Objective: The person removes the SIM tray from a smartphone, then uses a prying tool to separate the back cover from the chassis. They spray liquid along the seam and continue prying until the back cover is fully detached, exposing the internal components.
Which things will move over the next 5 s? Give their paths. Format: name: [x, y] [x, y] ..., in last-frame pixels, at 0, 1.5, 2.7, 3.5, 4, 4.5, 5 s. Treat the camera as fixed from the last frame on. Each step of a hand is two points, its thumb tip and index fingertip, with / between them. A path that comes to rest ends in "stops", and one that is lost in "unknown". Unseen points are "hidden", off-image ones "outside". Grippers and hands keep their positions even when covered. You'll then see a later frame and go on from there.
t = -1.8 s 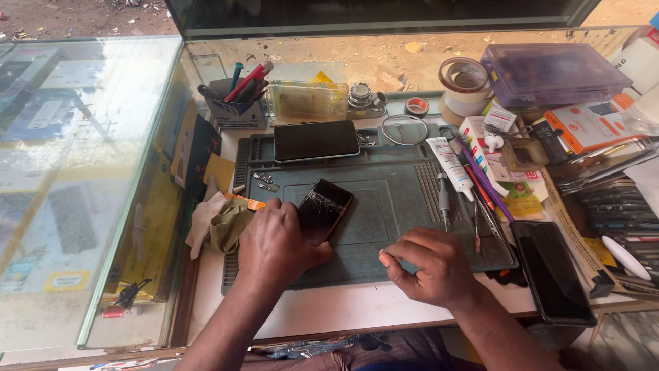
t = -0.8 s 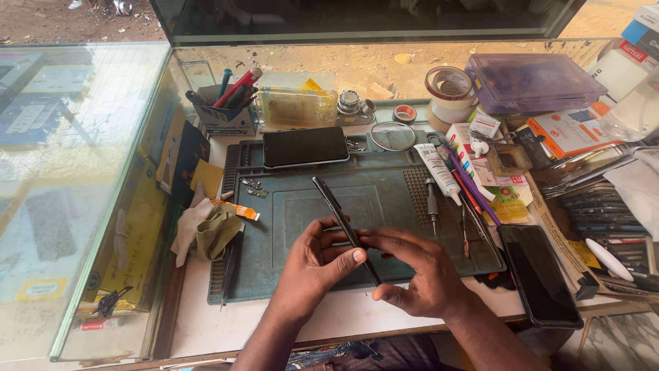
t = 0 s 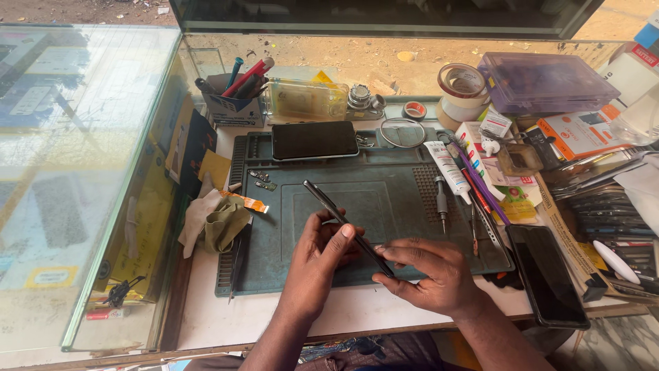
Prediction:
cracked dark Realme smartphone: [349, 229] [398, 204] [389, 217] [382, 211] [381, 217] [387, 223] [382, 216]
left hand: [349, 226]/[343, 212] [395, 225]/[388, 214] [371, 242]/[358, 244] [352, 239]/[334, 200] [334, 235]/[328, 208] [336, 233]/[334, 220] [334, 234]/[327, 211]
right hand: [389, 275]/[394, 245] [414, 267]/[430, 193] [418, 256]/[422, 196] [413, 244]/[414, 192] [412, 239]/[413, 191] [418, 232]/[421, 200] [419, 223]/[423, 186]

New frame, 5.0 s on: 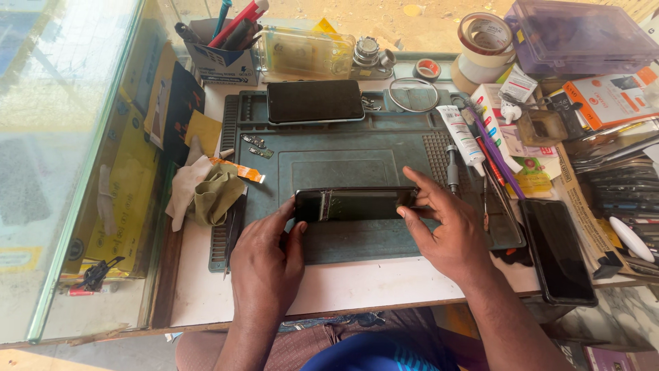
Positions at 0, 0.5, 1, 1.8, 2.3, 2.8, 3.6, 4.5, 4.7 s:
cracked dark Realme smartphone: [356, 204] [353, 198] [354, 198] [361, 199] [365, 200] [368, 199] [355, 203] [344, 213] [343, 214]
left hand: [298, 226]/[292, 199] [306, 232]/[286, 186] [310, 235]/[288, 184] [314, 236]/[293, 184] [318, 238]/[297, 185] [321, 236]/[302, 185] [319, 236]/[289, 195] [304, 238]/[280, 201] [305, 242]/[282, 203]
right hand: [400, 212]/[407, 168] [398, 213]/[407, 161] [397, 216]/[409, 163] [406, 207]/[407, 175] [407, 207]/[410, 179] [409, 206]/[411, 179] [398, 215]/[400, 205] [377, 246]/[381, 223] [382, 253]/[380, 230]

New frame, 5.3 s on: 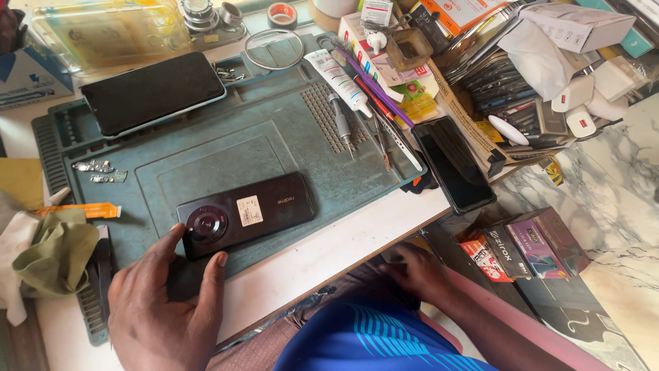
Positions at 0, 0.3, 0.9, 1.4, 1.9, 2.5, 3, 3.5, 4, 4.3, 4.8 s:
SIM ejector pin on keychain cord: hidden hidden [465, 320] [322, 288] [418, 242] [359, 254] [358, 250] [336, 268] [367, 251] [368, 231] [368, 233]
left hand: [219, 261]/[179, 228] [219, 257]/[178, 229] [410, 358]/[407, 331] [211, 305]/[250, 298] [274, 295]/[258, 273] [357, 304]/[334, 282] [353, 285]/[342, 278] [324, 286]/[320, 293] [299, 257]/[275, 223] [280, 241]/[259, 164] [261, 256]/[261, 166]
right hand: [375, 268]/[385, 256] [342, 264]/[342, 245] [523, 310]/[493, 333] [408, 301]/[384, 277] [461, 241]/[445, 217] [376, 235]/[350, 201] [365, 255]/[356, 193] [355, 273]/[341, 242] [379, 233]/[377, 227] [369, 224]/[366, 218] [360, 220]/[351, 212]

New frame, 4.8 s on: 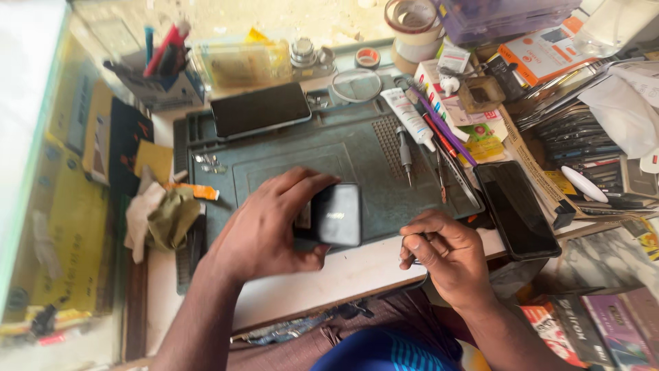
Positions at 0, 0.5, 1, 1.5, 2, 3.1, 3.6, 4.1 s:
cracked dark Realme smartphone: [311, 214] [308, 221] [316, 225] [318, 227] [328, 233] [327, 235] [320, 227] [322, 230]
SIM ejector pin on keychain cord: [417, 256] [386, 222] [375, 215] [373, 214] [387, 221] [426, 232] [524, 300] hidden
left hand: [319, 252]/[334, 175] [302, 265]/[328, 188] [303, 274]/[336, 194] [299, 274]/[337, 196] [320, 280]/[351, 197] [332, 269]/[346, 194] [317, 262]/[347, 188] [331, 258]/[347, 188]
right hand: [411, 242]/[404, 233] [384, 229]/[382, 213] [375, 221]/[384, 221] [375, 222]/[382, 220] [384, 224]/[389, 217] [423, 231]/[424, 224] [535, 299]/[528, 288] [391, 221]/[381, 207]

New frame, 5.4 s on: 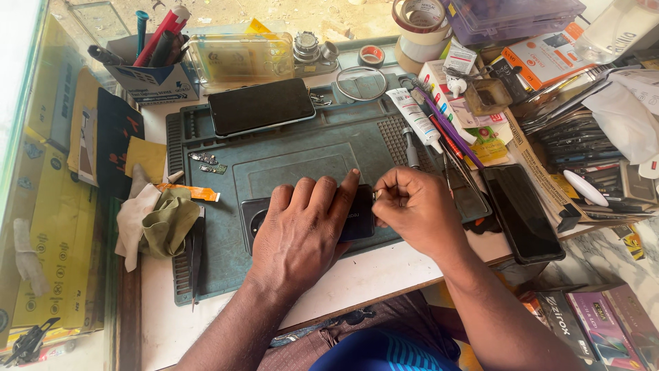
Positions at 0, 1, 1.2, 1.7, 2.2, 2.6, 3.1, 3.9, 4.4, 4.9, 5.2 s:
small SIM tray: [375, 194] [376, 194] [381, 201] [378, 197] [375, 129] [371, 129] stops
black smartphone in dark case: [521, 213] [521, 213] [521, 213] [521, 213] [521, 213] [521, 213] [521, 213] [521, 213] [526, 213] [536, 211] [569, 191]
left hand: [347, 244]/[352, 170] [339, 246]/[343, 168] [338, 243]/[336, 167] [335, 240]/[331, 163] [329, 236]/[326, 167] [351, 246]/[329, 180] [354, 253]/[330, 174] [349, 249]/[334, 180] stops
right hand: [375, 201]/[375, 199] [386, 191]/[381, 193] [389, 202]/[387, 195] [379, 210]/[381, 199] [364, 133]/[367, 128] [365, 132]/[369, 128] [418, 126]/[416, 116] [495, 237]/[499, 220] [517, 273]/[535, 225] [548, 255]/[550, 221] [609, 223]/[625, 201]

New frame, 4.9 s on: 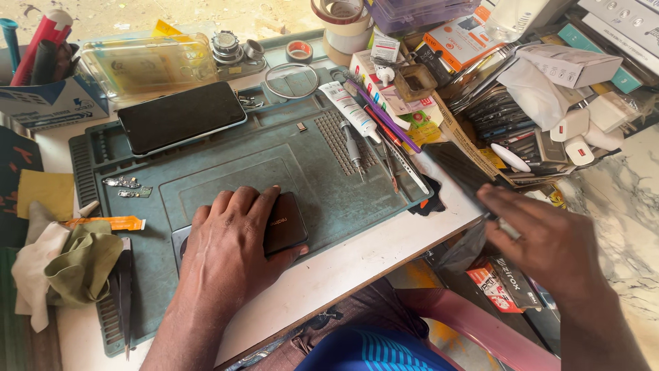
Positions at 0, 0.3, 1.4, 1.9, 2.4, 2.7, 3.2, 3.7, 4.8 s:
black smartphone in dark case: [468, 185] [494, 164] hidden hidden hidden hidden hidden outside outside
black and orange prying tool: [431, 198] [431, 198] [431, 198] [431, 198] [448, 211] [456, 218] [439, 199] [367, 210] [342, 215]
left hand: [301, 253]/[275, 186] [301, 253]/[274, 185] [300, 255]/[273, 185] [300, 255]/[275, 186] [298, 256]/[275, 187] [299, 256]/[275, 186] [303, 253]/[273, 179] [315, 247]/[273, 180] [306, 261]/[284, 156]
right hand: [486, 224]/[484, 192] [531, 187]/[540, 165] [472, 54]/[483, 20] [448, 224]/[446, 190] [452, 251]/[458, 219] [474, 232]/[474, 217] [449, 203]/[456, 193] [363, 220]/[365, 209] [336, 220]/[336, 211]

